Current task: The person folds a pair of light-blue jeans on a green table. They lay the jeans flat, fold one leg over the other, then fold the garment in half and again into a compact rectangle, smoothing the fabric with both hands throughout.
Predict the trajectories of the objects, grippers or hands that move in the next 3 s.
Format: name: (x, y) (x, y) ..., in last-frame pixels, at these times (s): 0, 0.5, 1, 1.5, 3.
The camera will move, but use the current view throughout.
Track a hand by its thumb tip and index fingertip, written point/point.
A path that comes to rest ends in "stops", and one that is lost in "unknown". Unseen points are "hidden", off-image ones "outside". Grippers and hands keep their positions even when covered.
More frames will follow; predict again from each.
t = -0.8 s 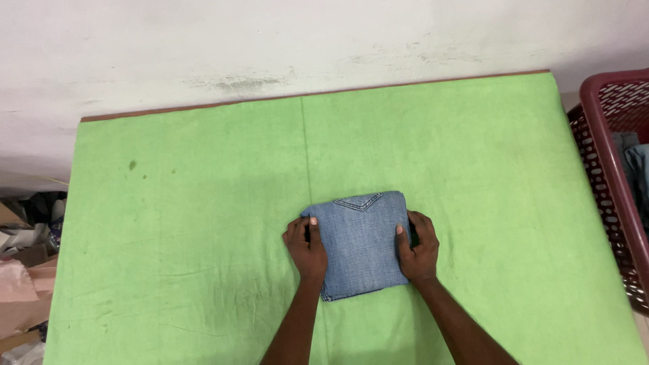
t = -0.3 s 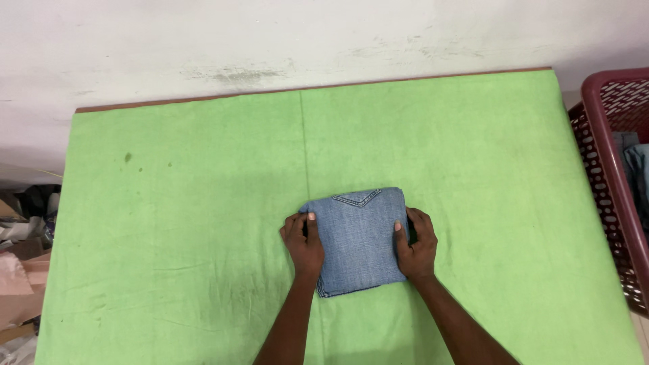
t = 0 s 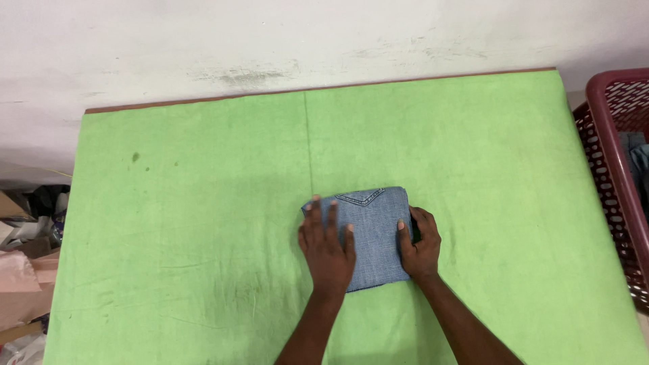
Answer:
left hand: (343, 225)/(326, 206) (337, 259)/(326, 236) stops
right hand: (401, 222)/(408, 205) (398, 219)/(410, 200) (327, 252)/(337, 203) (340, 178)/(361, 141) (341, 216)/(365, 175)

